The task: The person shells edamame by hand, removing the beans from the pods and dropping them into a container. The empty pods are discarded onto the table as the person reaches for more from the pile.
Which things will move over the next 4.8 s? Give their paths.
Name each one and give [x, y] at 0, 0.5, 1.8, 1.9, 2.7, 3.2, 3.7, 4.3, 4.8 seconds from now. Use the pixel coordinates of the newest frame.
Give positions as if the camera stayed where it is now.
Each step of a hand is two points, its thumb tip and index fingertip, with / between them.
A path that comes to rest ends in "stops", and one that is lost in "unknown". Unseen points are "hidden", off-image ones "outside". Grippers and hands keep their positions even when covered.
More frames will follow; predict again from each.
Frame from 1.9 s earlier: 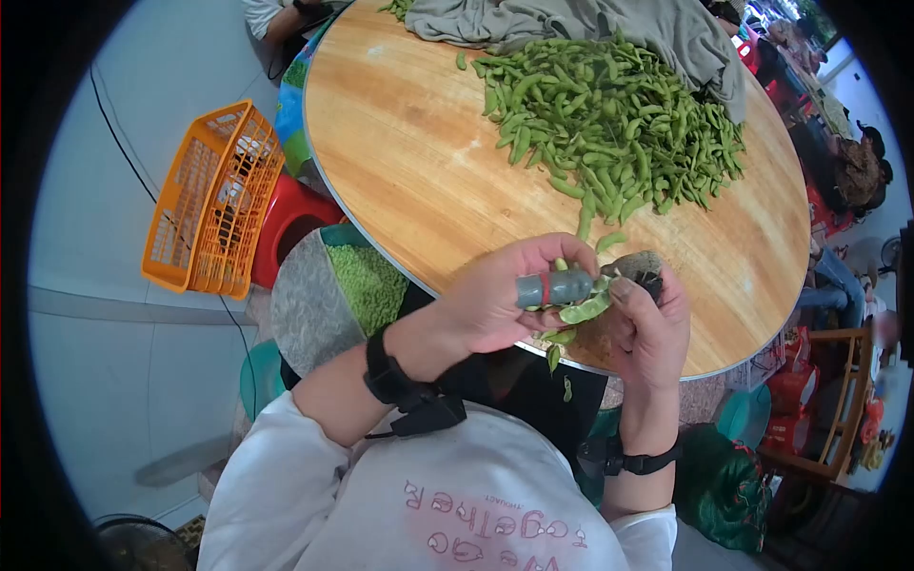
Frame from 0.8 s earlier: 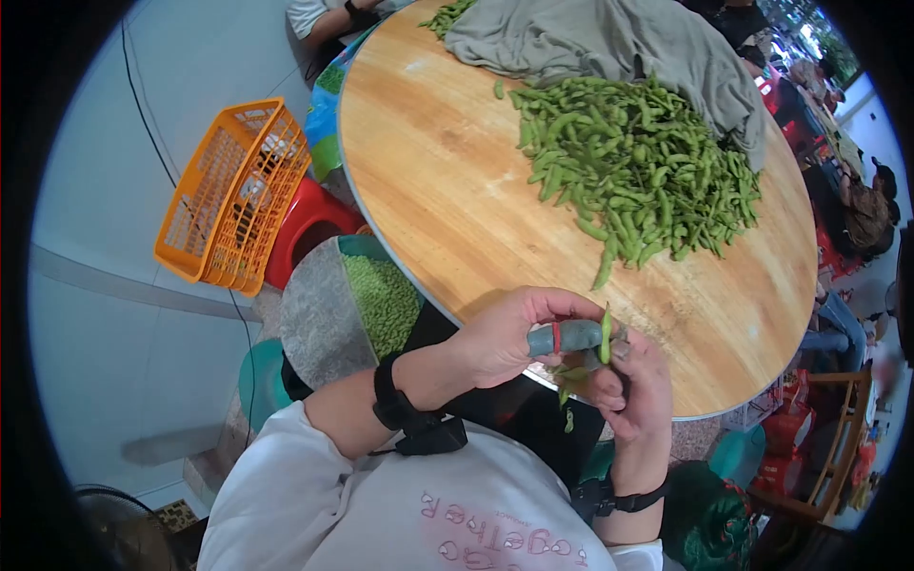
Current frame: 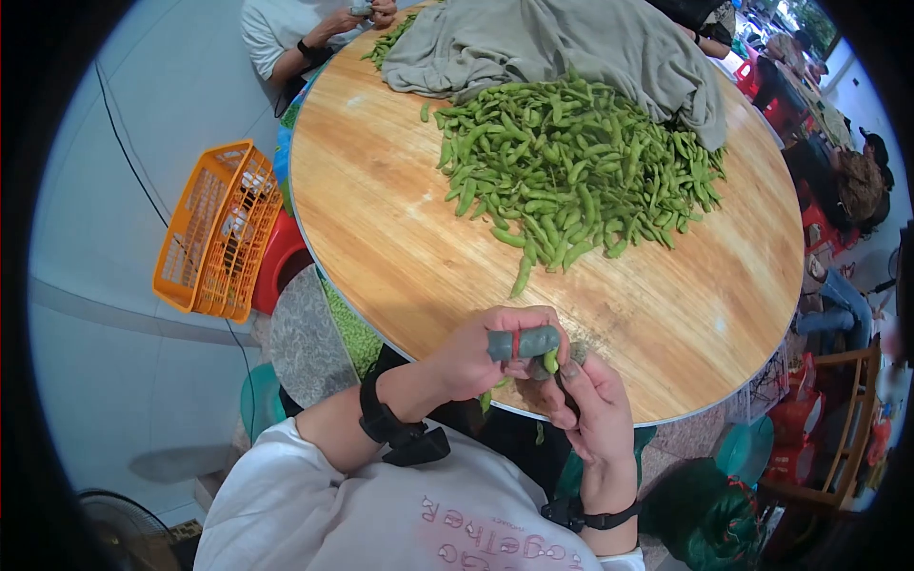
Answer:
green edamame pod: [550, 358] [518, 348] hidden hidden hidden hidden hidden hidden hidden
green edamame pod: [521, 277] [521, 277] [483, 377] [455, 448] hidden hidden hidden hidden hidden
green edamame pod: hidden hidden [492, 302] [492, 302] [491, 336] [495, 360] [505, 315] [477, 371] [454, 416]
left hand: [549, 357]/[554, 353] [505, 359]/[523, 351] [456, 358]/[474, 346] [441, 319]/[455, 310] [485, 329]/[494, 321] [489, 338]/[500, 346] [506, 321]/[528, 298] [492, 351]/[511, 318] [462, 290]/[464, 288]
right hand: [566, 360]/[555, 376] [539, 363]/[530, 389] [504, 367]/[507, 365] [498, 369]/[504, 361] [511, 352]/[497, 378] [510, 366]/[494, 385] [519, 326]/[525, 332] [523, 325]/[517, 331] [535, 257]/[549, 247]

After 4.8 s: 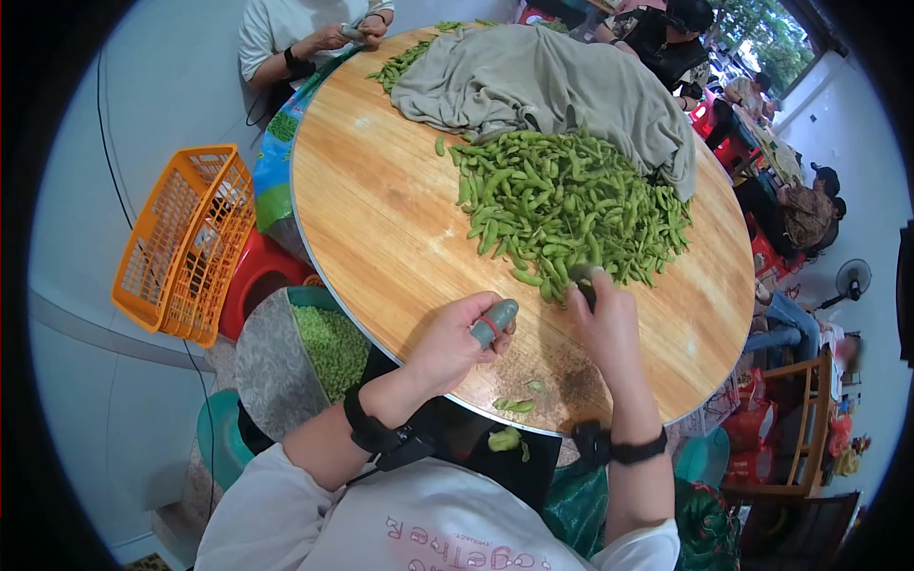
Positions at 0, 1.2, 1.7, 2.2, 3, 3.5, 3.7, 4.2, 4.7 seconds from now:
green edamame pod: hidden [516, 356] [502, 336] [534, 353] [538, 356] [544, 361] [542, 358] [540, 357] hidden
handful of shelled edamame beans: hidden hidden hidden [503, 345] [523, 355] [528, 366] [528, 359] hidden hidden
left hand: [505, 325]/[509, 323] [502, 319]/[509, 299] [532, 341]/[538, 322] [537, 350]/[544, 342] [549, 375]/[552, 354] [549, 379]/[570, 342] [555, 381]/[575, 343] [540, 372]/[568, 324] [530, 381]/[559, 358]
right hand: [565, 296]/[574, 287] [546, 347]/[562, 343] [553, 360]/[555, 359] [565, 368]/[546, 385] [565, 375]/[555, 383] [560, 371]/[567, 364] [560, 370]/[561, 366] [561, 352]/[559, 365] [562, 355]/[556, 360]

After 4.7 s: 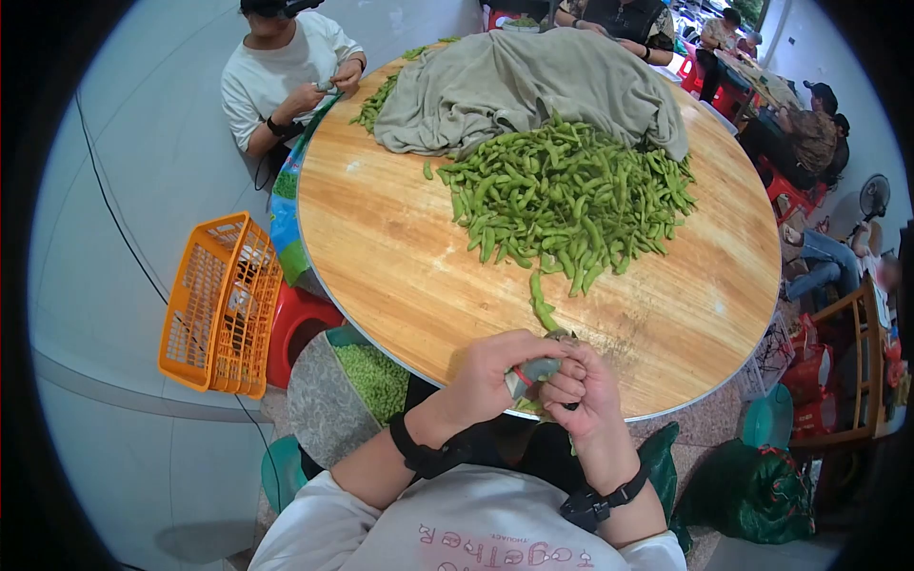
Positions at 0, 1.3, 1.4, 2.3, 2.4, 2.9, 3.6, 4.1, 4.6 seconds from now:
green edamame pod: [550, 323] [550, 323] [550, 323] [549, 358] [549, 360] [558, 383] [553, 326] [553, 318] [543, 334]
handful of shelled edamame beans: hidden [503, 335] [474, 320] [501, 341] [505, 344] [521, 356] [532, 332] hidden hidden
left hand: [542, 373]/[564, 345] [527, 355]/[533, 335] [507, 323]/[501, 304] [544, 340]/[552, 341] [546, 343]/[552, 345] [557, 375]/[562, 365] [566, 346]/[566, 327] [546, 338]/[558, 306] [555, 371]/[581, 340]
right hand: [571, 342]/[567, 348] [573, 331]/[572, 337] [571, 336]/[573, 349] [578, 366]/[568, 393] [573, 364]/[565, 392] [573, 376]/[555, 383] [579, 338]/[567, 347] [547, 350]/[550, 350] [584, 343]/[581, 345]

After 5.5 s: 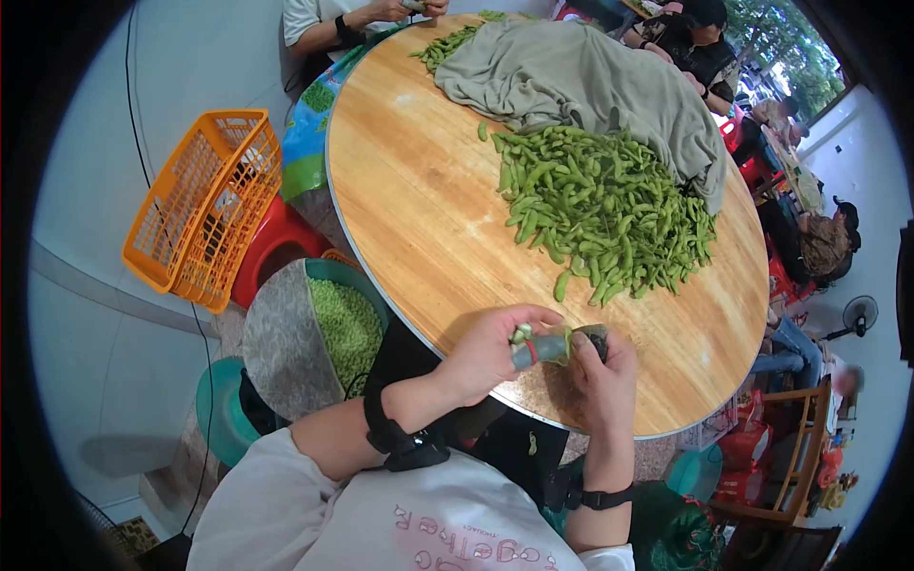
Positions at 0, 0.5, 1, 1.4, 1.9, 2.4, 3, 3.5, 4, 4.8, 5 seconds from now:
green edamame pod: [561, 285] [562, 287] [561, 351] [569, 381] [575, 333] [564, 345] [550, 359] [550, 359] hidden hidden hidden
green edamame pod: hidden hidden hidden hidden [604, 294] [604, 294] [589, 336] [566, 314] [527, 316] [575, 347] [584, 354]
handful of shelled edamame beans: [520, 334] [522, 333] [524, 332] [536, 331] [549, 329] [551, 330] [328, 275] hidden hidden hidden hidden
left hand: [551, 343]/[559, 326] [546, 383]/[565, 376] [553, 348]/[563, 333] [558, 355]/[569, 357] [574, 337]/[583, 327] [570, 340]/[586, 332] [326, 248]/[336, 229] [402, 278]/[409, 247] [528, 307]/[532, 307] [584, 368]/[587, 353] [585, 363]/[588, 350]
right hand: [577, 335]/[573, 344] [564, 304]/[585, 297] [588, 362]/[570, 376] [582, 378]/[569, 389] [587, 342]/[581, 346] [613, 306]/[619, 302] [606, 334]/[612, 318] [577, 335]/[571, 334] [543, 337]/[522, 343] [585, 371]/[581, 387] [591, 375]/[588, 391]

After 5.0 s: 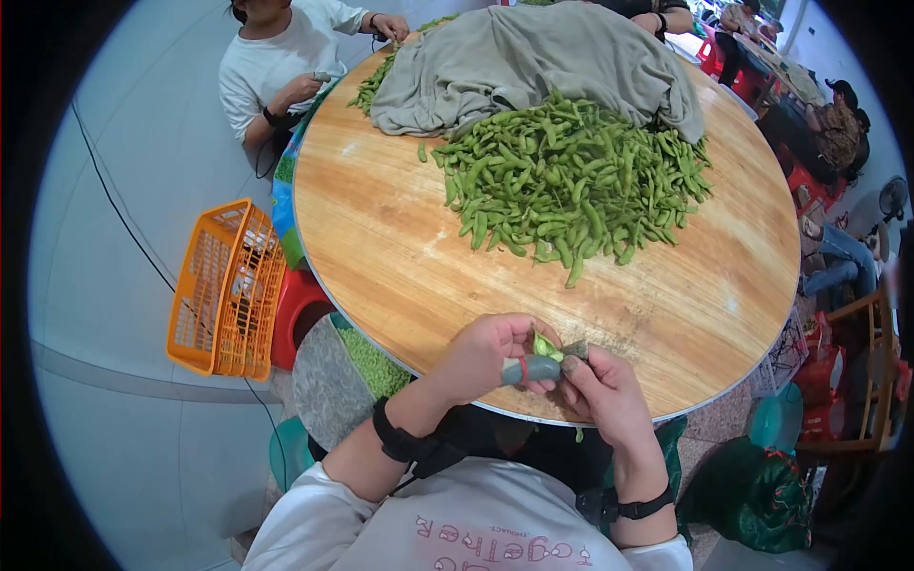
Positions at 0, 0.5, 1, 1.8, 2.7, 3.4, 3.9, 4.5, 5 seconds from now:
green edamame pod: [547, 347] [534, 327] hidden hidden hidden hidden hidden hidden hidden
green edamame pod: [574, 271] [574, 271] [573, 301] [569, 354] [553, 342] [561, 339] [570, 328] hidden hidden
handful of shelled edamame beans: hidden [510, 314] [499, 347] hidden hidden [525, 355] hidden hidden hidden
left hand: [547, 357]/[556, 341] [513, 327]/[540, 307] [524, 355]/[539, 327] [548, 348]/[557, 340] [568, 362]/[561, 363] [567, 367]/[569, 350] [555, 349]/[566, 316] [563, 358]/[582, 332] [554, 372]/[577, 331]
right hand: [564, 367]/[566, 385] [593, 278]/[598, 269] [579, 314]/[591, 305] [578, 324]/[581, 309] [564, 377]/[560, 397] [572, 371]/[571, 378] [572, 347]/[573, 346] stops

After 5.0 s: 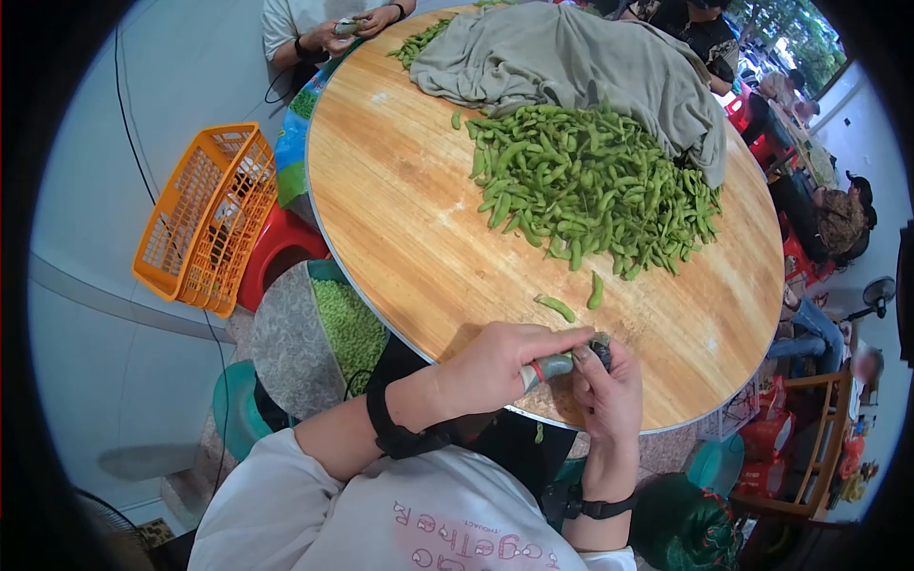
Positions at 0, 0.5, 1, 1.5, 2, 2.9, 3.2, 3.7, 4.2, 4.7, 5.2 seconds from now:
green edamame pod: [557, 305] [557, 305] [547, 326] [536, 359] [550, 366] [564, 328] [555, 332] [558, 332] [562, 332] [554, 348] hidden
green edamame pod: [596, 290] [596, 290] [596, 290] [596, 290] [596, 290] [596, 290] [596, 290] [596, 290] [596, 290] [579, 296] [547, 332]
handful of shelled edamame beans: hidden hidden hidden [507, 329] [520, 339] [543, 323] [541, 325] [538, 328] [532, 324] [525, 319] [518, 314]
left hand: [557, 367]/[591, 331] [518, 319]/[528, 299] [525, 317]/[544, 303] [546, 345]/[536, 341] [552, 360]/[544, 354] [563, 332]/[570, 313] [560, 327]/[576, 307] [559, 341]/[573, 278] [543, 335]/[558, 311] [535, 309]/[547, 294] [550, 327]/[555, 315]
right hand: [585, 346]/[577, 351] [568, 362]/[558, 366] [559, 336]/[562, 345] [562, 364]/[547, 388] [572, 364]/[553, 378] [582, 344]/[587, 343] [568, 335]/[566, 339] [583, 322]/[574, 323] [592, 310]/[583, 320] [588, 310]/[604, 309] [574, 355]/[560, 382]

